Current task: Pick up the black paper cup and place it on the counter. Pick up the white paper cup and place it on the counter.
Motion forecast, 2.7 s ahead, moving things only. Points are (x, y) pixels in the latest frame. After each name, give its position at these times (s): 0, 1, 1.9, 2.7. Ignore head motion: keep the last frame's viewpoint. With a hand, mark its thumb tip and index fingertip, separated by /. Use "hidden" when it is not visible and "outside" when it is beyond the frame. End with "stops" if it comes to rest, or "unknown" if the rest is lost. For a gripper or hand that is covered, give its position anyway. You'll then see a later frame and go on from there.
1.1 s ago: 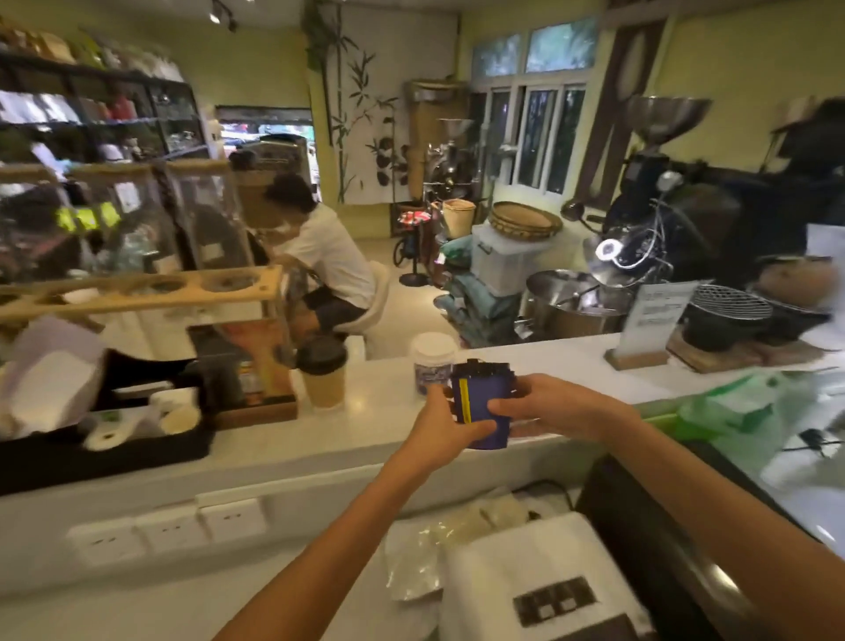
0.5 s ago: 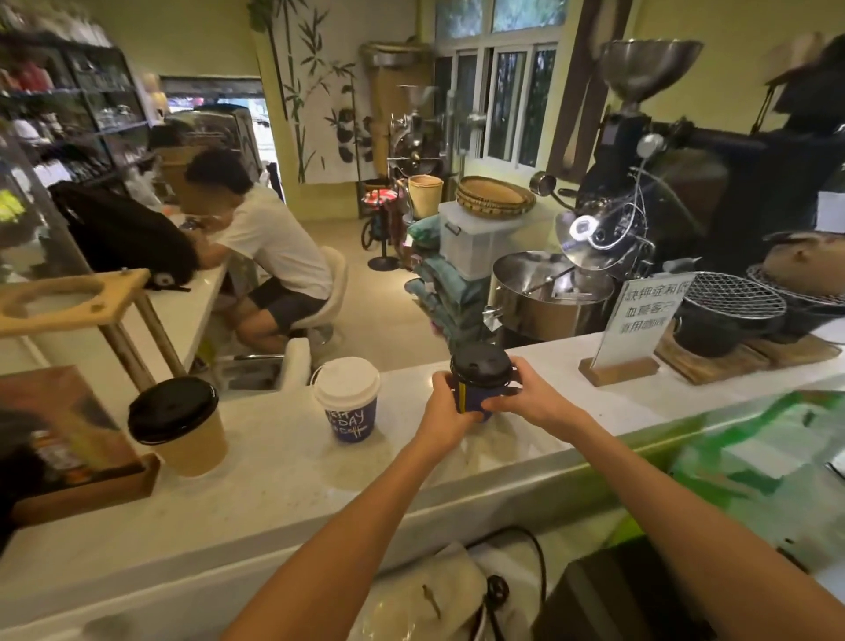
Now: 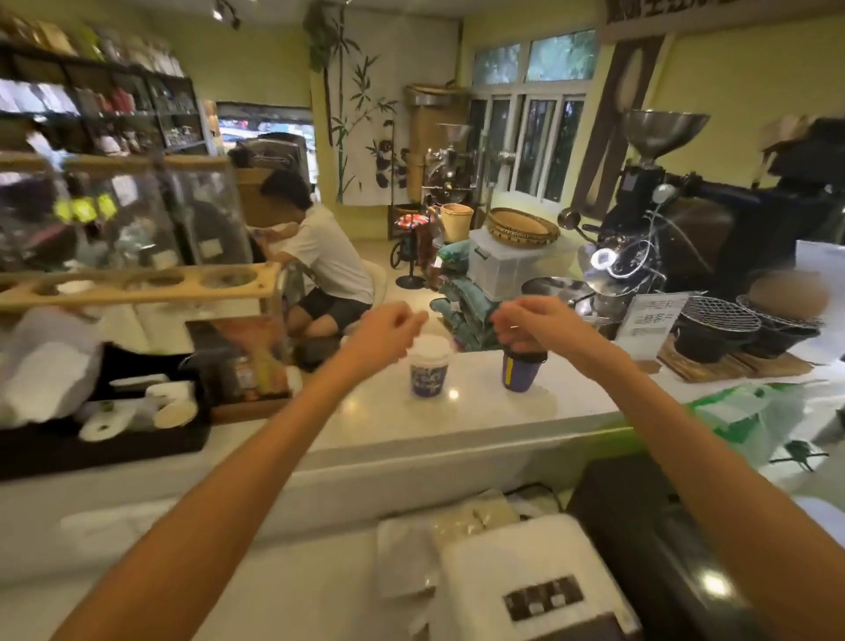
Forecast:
white printed paper cup with white lid: hidden outside (467, 431) (588, 339)
left hand: (424, 312)/(419, 333) outside (463, 447)/(432, 394) (575, 364)/(569, 331)
right hand: (501, 310)/(493, 326) outside (472, 473)/(463, 430) (576, 368)/(594, 344)

